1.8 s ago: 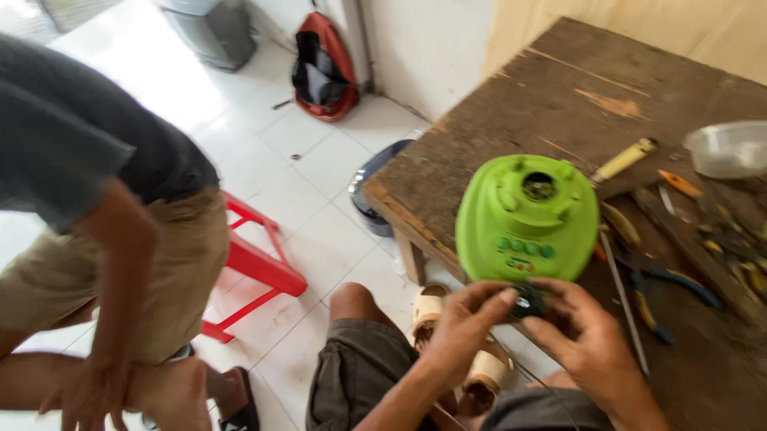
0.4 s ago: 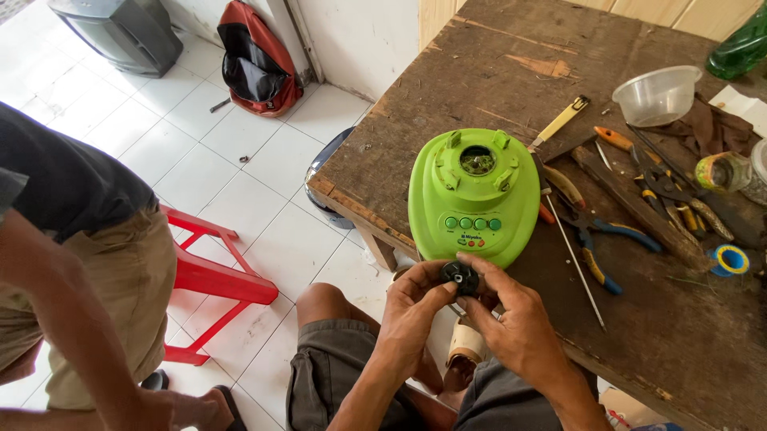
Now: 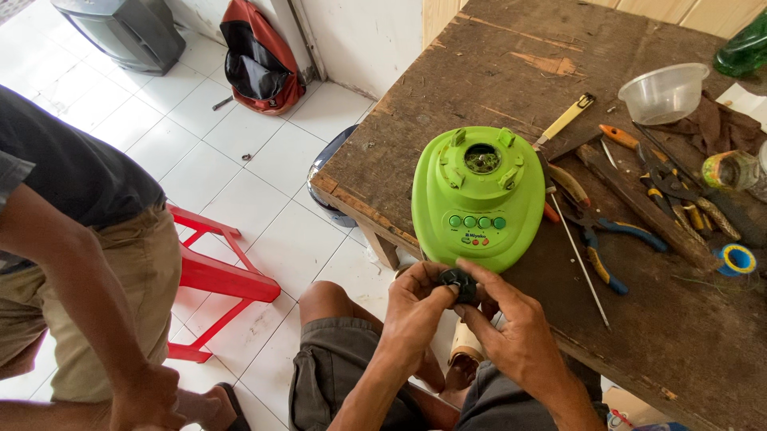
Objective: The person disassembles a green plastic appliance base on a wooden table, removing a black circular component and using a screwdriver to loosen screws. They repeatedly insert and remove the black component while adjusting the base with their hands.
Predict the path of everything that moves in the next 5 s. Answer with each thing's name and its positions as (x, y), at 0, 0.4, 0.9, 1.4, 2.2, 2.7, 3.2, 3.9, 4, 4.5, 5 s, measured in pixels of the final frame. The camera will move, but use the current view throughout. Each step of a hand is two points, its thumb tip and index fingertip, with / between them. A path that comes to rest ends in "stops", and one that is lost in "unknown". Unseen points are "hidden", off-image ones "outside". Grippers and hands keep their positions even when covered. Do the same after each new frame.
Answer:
black round blender coupler: (458, 285) (444, 276) (442, 275) (447, 279) (460, 278) (467, 283) (426, 255) (421, 252) (423, 252) (442, 239) (486, 151)
left hand: (454, 290)/(455, 277) (440, 278)/(441, 265) (438, 280)/(437, 265) (446, 284)/(441, 267) (462, 290)/(458, 265) (478, 302)/(467, 286) (415, 262)/(423, 258) (404, 256)/(419, 250) (408, 258)/(418, 255) (445, 257)/(438, 240) (494, 171)/(485, 158)
right hand: (458, 312)/(461, 261) (464, 311)/(468, 264) (453, 312)/(456, 272) (459, 303)/(459, 285) (483, 289)/(480, 291) (497, 288)/(490, 290) (529, 264)/(530, 263) (526, 265)/(529, 265) stops

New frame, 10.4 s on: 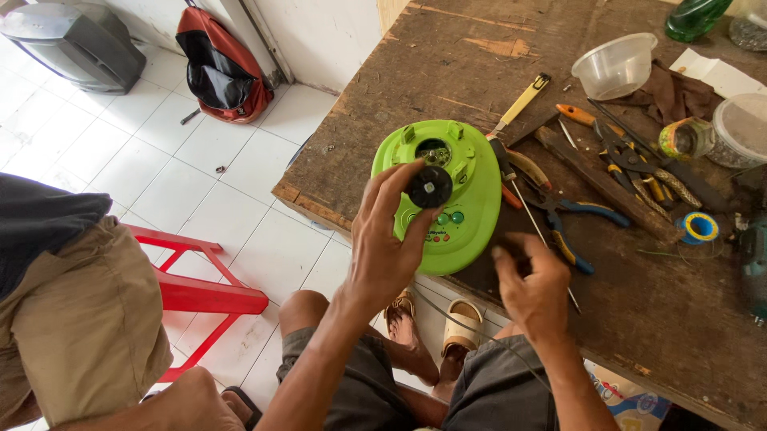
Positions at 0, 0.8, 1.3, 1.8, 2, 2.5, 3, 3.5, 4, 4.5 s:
black round blender coupler: (429, 187) (462, 260) (523, 237) (519, 242) stops
left hand: (434, 208)/(422, 164) (457, 285)/(449, 253) (431, 227)/(427, 191) (432, 161)/(431, 156) (430, 158)/(433, 152) (434, 156)/(434, 155) (442, 164)/(431, 152) (435, 168)/(430, 155) stops
right hand: (495, 249)/(499, 240) (465, 264)/(457, 252) (519, 243)/(518, 229) stops

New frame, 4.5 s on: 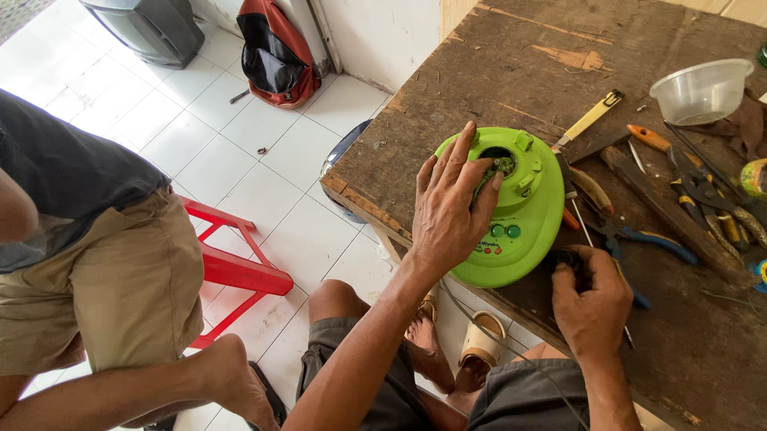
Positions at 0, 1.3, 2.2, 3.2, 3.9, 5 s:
black round blender coupler: (568, 266) (574, 258) (558, 268) (494, 159) stops
left hand: (499, 179)/(494, 167) (525, 215)/(493, 159) (523, 210)/(493, 164) (509, 213)/(471, 150) (505, 209)/(479, 148) (507, 210)/(478, 150)
right hand: (568, 266)/(569, 251) (570, 260)/(578, 245) (545, 283)/(562, 270) (488, 174)/(493, 153) (491, 177)/(496, 158) (494, 176)/(502, 146)

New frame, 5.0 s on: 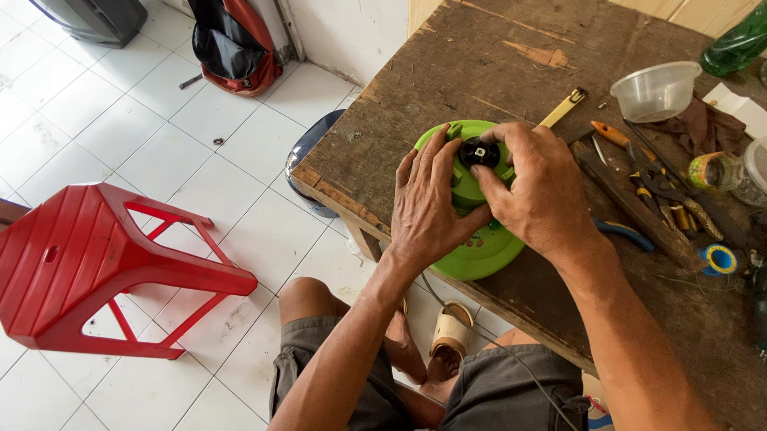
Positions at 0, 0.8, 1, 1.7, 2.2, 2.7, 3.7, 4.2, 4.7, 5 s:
black round blender coupler: (479, 153) (480, 151) (480, 152) (480, 150) (478, 150) (501, 134) (537, 231) stops
left hand: (489, 203)/(461, 142) (489, 204)/(462, 141) (489, 203)/(460, 141) (490, 203)/(461, 143) (492, 205)/(460, 143) (498, 205)/(466, 142) (472, 160)/(474, 153) (485, 156)/(472, 157) (468, 177)/(471, 153) (469, 177)/(469, 132)
right hand: (478, 169)/(487, 138) (474, 168)/(488, 130) (481, 170)/(485, 134) (476, 165)/(480, 149) (481, 168)/(478, 145) (488, 150)/(508, 135) (522, 247)/(535, 238) stops

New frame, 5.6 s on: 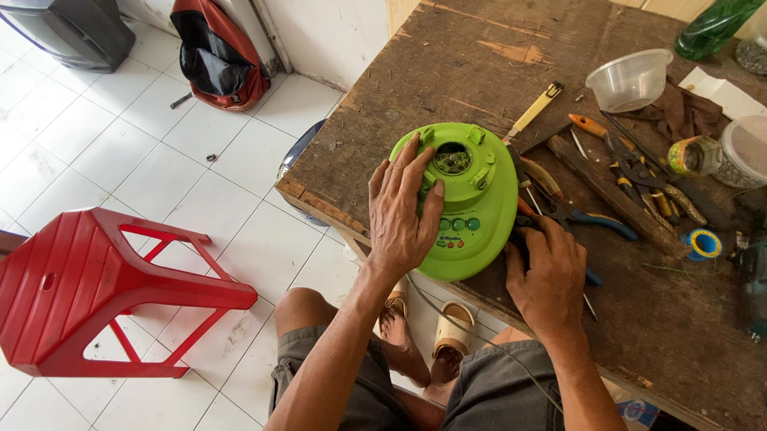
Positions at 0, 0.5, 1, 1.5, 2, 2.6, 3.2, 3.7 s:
long screwdriver with gray handle: (538, 210) (538, 210) (557, 225) (546, 217) (685, 98) (527, 51) (519, 56) (515, 39)
left hand: (443, 186)/(434, 150) (442, 186)/(432, 151) (446, 187)/(427, 144) (465, 186)/(429, 132) (457, 172)/(430, 126) (478, 139)/(486, 124) (475, 134)/(477, 132) (458, 143)/(473, 139)
right hand: (510, 244)/(520, 234) (513, 244)/(531, 220) (572, 249)/(576, 244) (556, 240)/(560, 226) (654, 112)/(649, 118) (483, 71)/(488, 66) (501, 20)/outside outside

